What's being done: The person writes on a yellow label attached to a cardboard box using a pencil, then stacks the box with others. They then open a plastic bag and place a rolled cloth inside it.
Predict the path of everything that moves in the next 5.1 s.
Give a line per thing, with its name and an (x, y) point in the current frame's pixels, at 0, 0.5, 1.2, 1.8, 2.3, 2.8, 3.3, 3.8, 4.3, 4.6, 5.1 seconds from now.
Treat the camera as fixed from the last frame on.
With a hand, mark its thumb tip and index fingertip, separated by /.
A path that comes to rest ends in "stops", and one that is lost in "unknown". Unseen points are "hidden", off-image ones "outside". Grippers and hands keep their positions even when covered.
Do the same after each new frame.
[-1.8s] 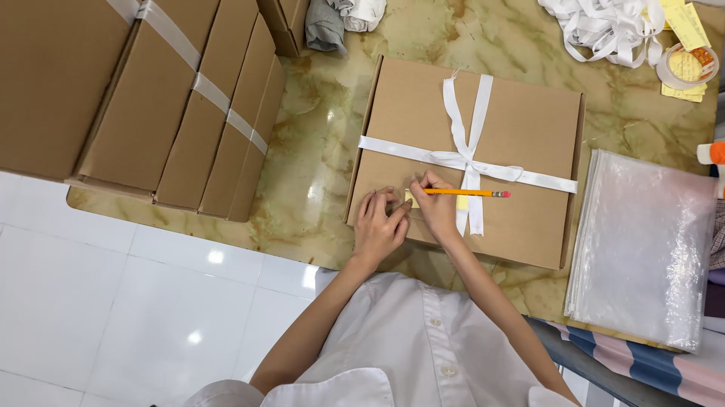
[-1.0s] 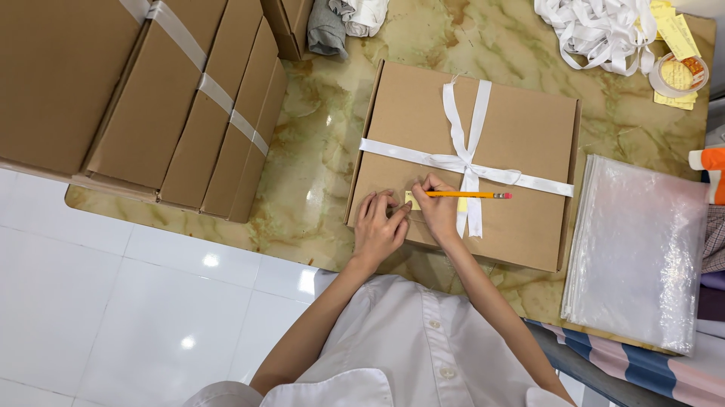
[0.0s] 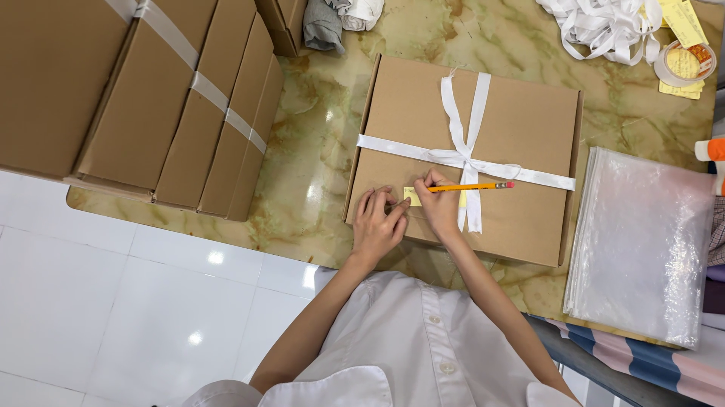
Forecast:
yellow pencil with pink eraser: (468, 187) (476, 188) (470, 188) (486, 193) (482, 190) (479, 197) (478, 188) (479, 190) (477, 191) stops
right hand: (420, 181)/(427, 193) (426, 180)/(432, 191) (422, 182)/(429, 192) (427, 173)/(437, 186) (429, 168)/(435, 183) (425, 178)/(434, 187) (427, 176)/(435, 191) (429, 179)/(437, 192) (430, 182)/(437, 193) stops

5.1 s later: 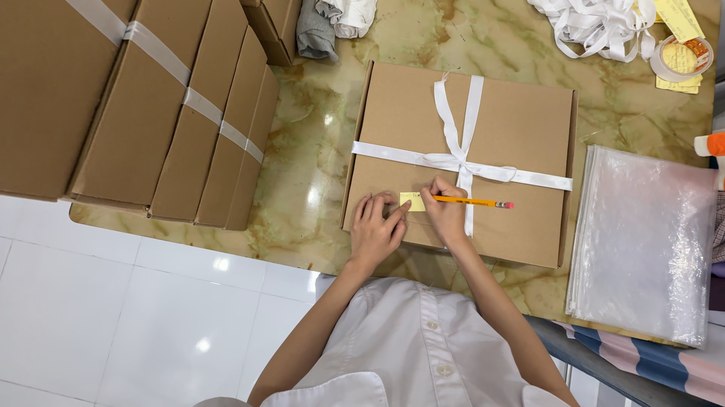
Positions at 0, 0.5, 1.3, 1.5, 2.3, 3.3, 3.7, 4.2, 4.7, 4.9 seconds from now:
yellow pencil with pink eraser: (471, 201) (477, 196) (482, 199) (484, 199) (488, 197) (489, 198) (498, 205) stops
right hand: (427, 190)/(433, 201) (431, 189)/(438, 199) (435, 186)/(441, 199) (438, 186)/(443, 198) (441, 190)/(447, 200) (444, 190)/(449, 199) (444, 179)/(455, 190) (449, 181)/(454, 198) (452, 187)/(457, 202) (451, 188)/(457, 201)

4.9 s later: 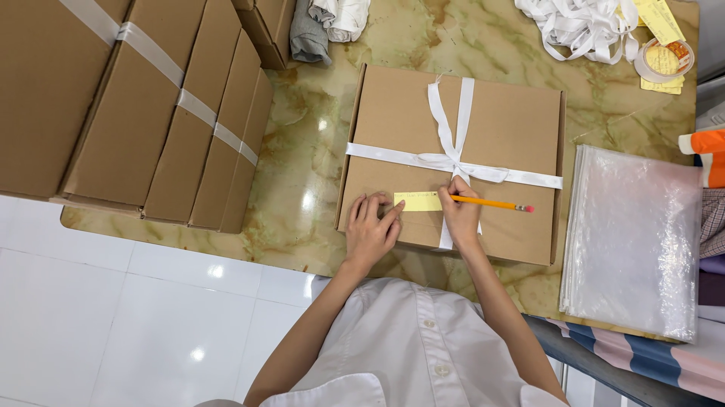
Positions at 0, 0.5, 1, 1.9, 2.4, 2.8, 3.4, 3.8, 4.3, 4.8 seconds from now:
yellow pencil with pink eraser: (488, 202) (500, 202) (463, 203) (452, 206) (462, 203) (457, 206) (459, 207) (464, 204) stops
right hand: (443, 187)/(450, 200) (451, 185)/(455, 196) (409, 188)/(416, 200) (404, 197)/(412, 207) (411, 192)/(418, 203) (408, 193)/(417, 205) (413, 194)/(421, 206) (416, 196)/(424, 206) (419, 198)/(425, 208) (422, 196)/(428, 207)

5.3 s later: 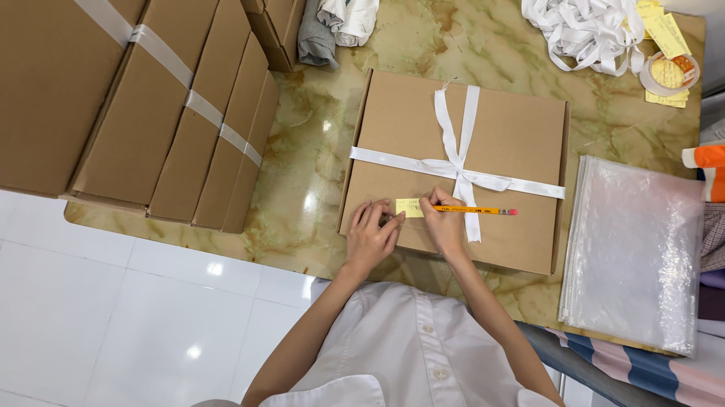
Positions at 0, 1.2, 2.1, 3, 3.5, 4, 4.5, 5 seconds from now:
yellow pencil with pink eraser: (472, 209) (483, 211) (485, 213) (494, 212) (496, 211) (498, 214) (497, 216) (502, 213)
right hand: (426, 201)/(431, 211) (435, 200)/(442, 211) (440, 198)/(446, 209) (447, 198)/(451, 210) (449, 198)/(454, 209) (450, 199)/(455, 211) stops

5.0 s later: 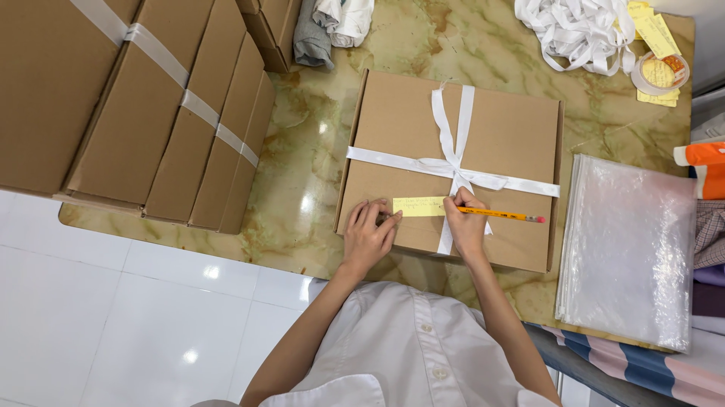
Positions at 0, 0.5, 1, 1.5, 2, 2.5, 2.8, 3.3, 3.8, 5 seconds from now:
yellow pencil with pink eraser: (497, 214) (502, 213) (501, 217) (521, 229) (616, 148) (624, 141) (628, 133) (648, 102) stops
yellow paper label: (421, 207) (421, 207) (421, 207) (424, 207) (454, 155) (460, 78) (461, 68) (526, 137) (539, 181) (540, 166)
left hand: (391, 222)/(401, 217) (391, 222)/(399, 218) (391, 223)/(399, 218) (413, 221)/(405, 188) (437, 152)/(436, 149) (441, 88)/(438, 87) (442, 80)/(437, 81) (512, 135)/(510, 130) (501, 188)/(493, 182) (499, 186)/(493, 179)
right hand: (451, 201)/(456, 212) (456, 197)/(460, 209) (458, 200)/(461, 209) (529, 189)/(534, 183) (597, 184)/(608, 184) (602, 144)/(602, 154) (599, 130)/(594, 149) (549, 150)/(546, 140) (567, 182)/(564, 177) (570, 174)/(570, 171)

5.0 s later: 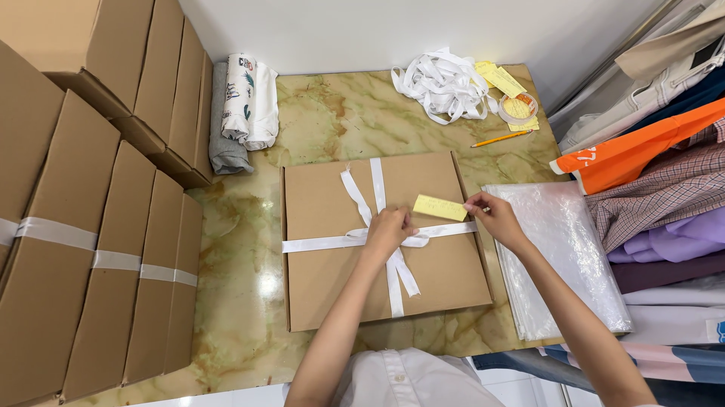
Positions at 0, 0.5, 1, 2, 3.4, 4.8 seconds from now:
yellow paper label: (439, 208) (434, 207) (446, 204) (434, 220) (448, 244) (428, 243)
left hand: (414, 233)/(408, 228) (413, 205)/(412, 203) (423, 218)/(427, 211) (420, 220)/(414, 224) (418, 240)/(407, 244) (416, 233)/(408, 233)
right hand: (466, 206)/(465, 204) (453, 217)/(454, 209) (446, 207)/(442, 209) (440, 219)/(444, 222) (452, 253)/(453, 255) (450, 244)/(441, 247)

